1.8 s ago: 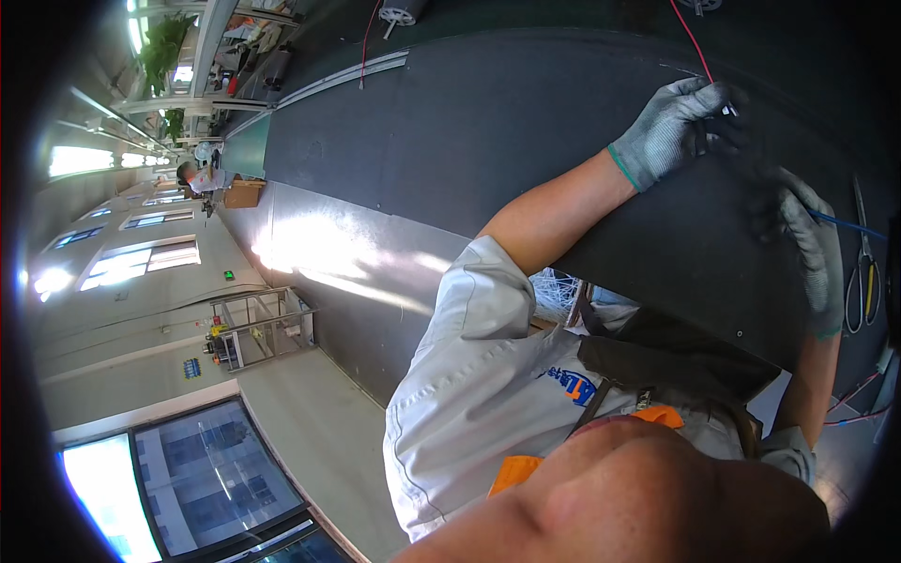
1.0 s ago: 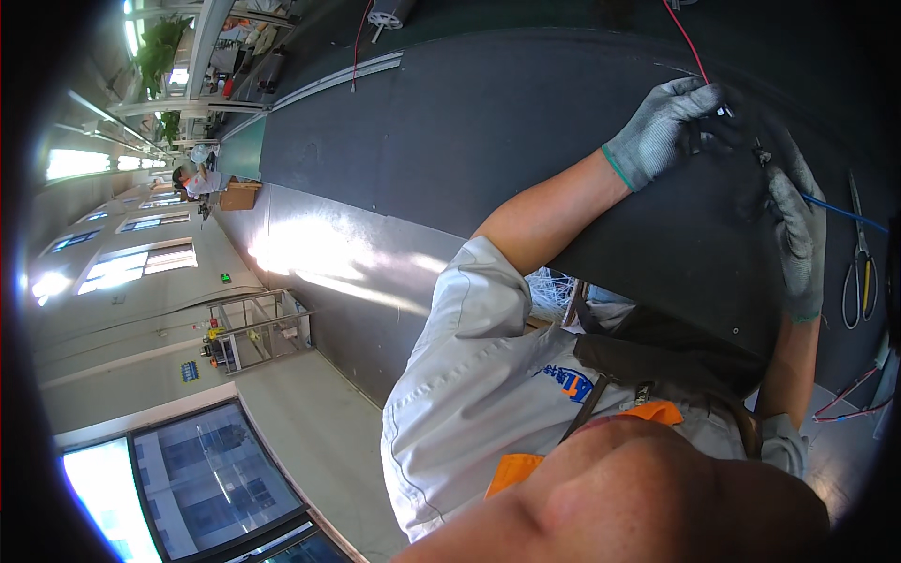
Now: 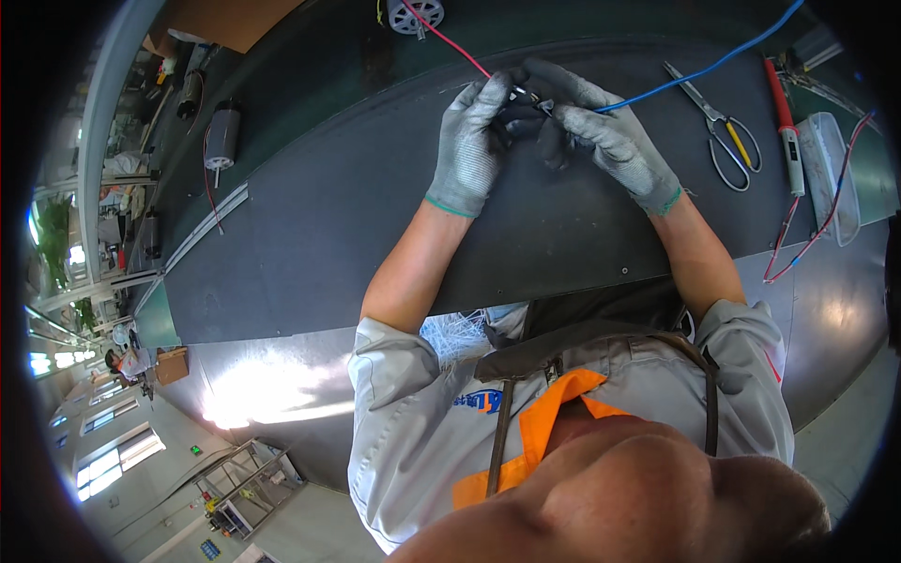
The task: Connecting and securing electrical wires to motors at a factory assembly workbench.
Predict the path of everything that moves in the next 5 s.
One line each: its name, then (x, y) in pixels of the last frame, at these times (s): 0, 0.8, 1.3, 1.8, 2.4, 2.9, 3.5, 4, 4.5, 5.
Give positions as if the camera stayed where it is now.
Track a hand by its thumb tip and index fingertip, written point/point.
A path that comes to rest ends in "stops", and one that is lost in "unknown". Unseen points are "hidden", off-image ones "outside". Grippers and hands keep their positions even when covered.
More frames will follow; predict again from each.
red and black motor lead wires: (450, 41) (464, 36) (475, 39) (464, 31) (465, 18) (457, 21) (439, 28) (430, 33) (370, 69) (370, 69)
blue test lead with clip: (697, 75) (703, 73) (689, 68) (647, 68) (653, 61) (687, 46) (654, 44) (657, 39) (721, 73) (757, 70)
red and white test probe: (786, 127) (786, 127) (786, 127) (786, 127) (789, 129) (588, 45) (507, 45) (784, 125) stops
left hand: (496, 77)/(519, 76) (508, 68)/(529, 71) (512, 67)/(527, 74) (508, 71)/(535, 75) (501, 64)/(530, 67) (489, 55)/(518, 52) (484, 60)/(509, 53) (486, 66)/(513, 73) (436, 122)/(404, 94) (548, 168)/(560, 140)
right hand: (565, 111)/(535, 74) (567, 102)/(537, 65) (568, 101)/(536, 62) (564, 94)/(534, 63) (783, 143)/(793, 146) (635, 46)/(616, 32) (563, 44)/(558, 25) (692, 104)/(686, 55) (632, 98)/(625, 77) (725, 144)/(734, 124)

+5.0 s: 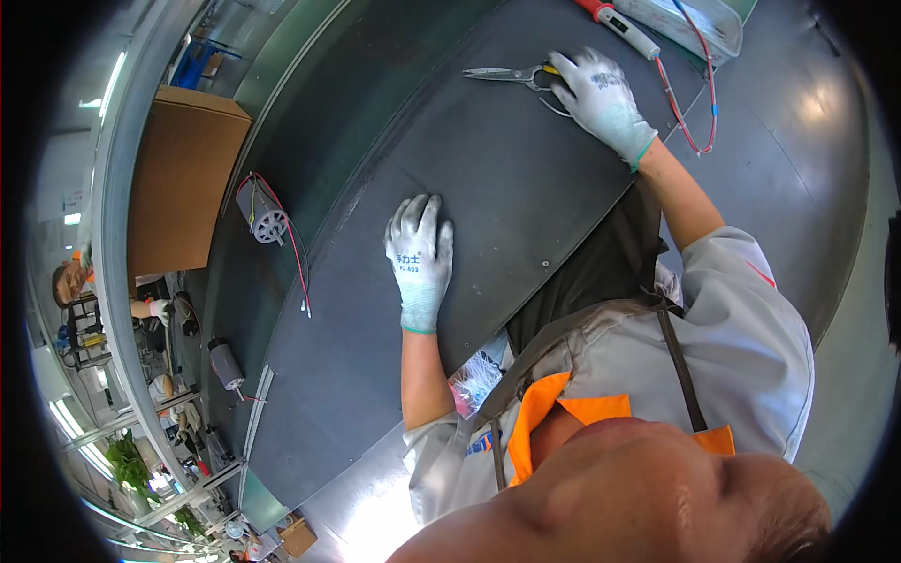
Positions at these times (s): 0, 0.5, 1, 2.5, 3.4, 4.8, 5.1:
metal scissors with yellow grip: (535, 77) (616, 179) outside (171, 209) (194, 324) (494, 59) (527, 51)
left hand: (447, 223)/(437, 197) (443, 220)/(432, 198) (452, 219)/(438, 197) (462, 220)/(446, 202) (472, 209)/(453, 182) (460, 227)/(443, 203) (455, 228)/(443, 202)
right hand: (562, 80)/(554, 57) (644, 205)/(623, 163) (575, 395)/(380, 238) (290, 223)/(197, 227) (275, 320)/(204, 320) (521, 75)/(510, 46) (558, 65)/(552, 45)

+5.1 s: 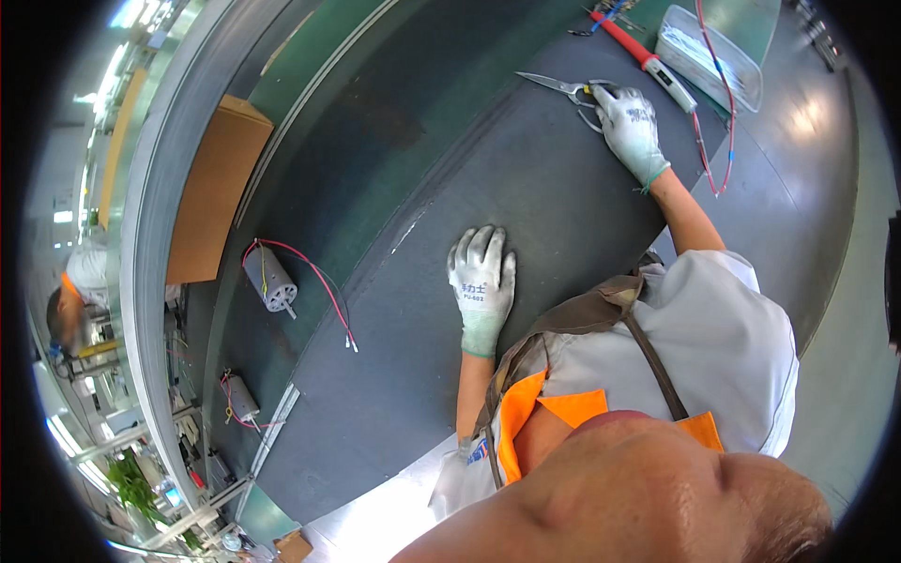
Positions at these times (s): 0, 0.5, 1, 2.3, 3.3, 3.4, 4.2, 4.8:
metal scissors with yellow grip: (577, 93) (618, 78) stops
left hand: (510, 255)/(501, 231) (503, 249)/(496, 230) (502, 217)/(488, 203) (511, 194)/(507, 187) (516, 196)/(512, 189) stops
right hand: (603, 108)/(598, 88) (546, 131)/(532, 107) (482, 179)/(465, 174) (502, 162)/(480, 164) (506, 168)/(482, 166) unknown

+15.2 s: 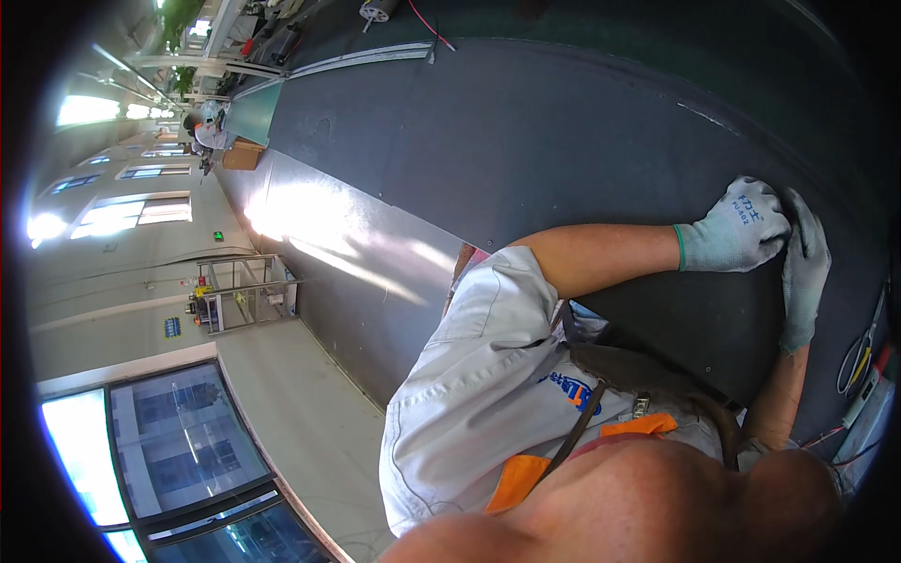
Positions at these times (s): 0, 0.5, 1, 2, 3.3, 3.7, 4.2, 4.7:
left hand: (779, 247)/(780, 237) (777, 245)/(781, 236) (775, 247)/(779, 235) (768, 226)/(779, 218) (780, 247)/(786, 238) (783, 251)/(787, 241) (778, 247)/(785, 236) (785, 252)/(785, 242)

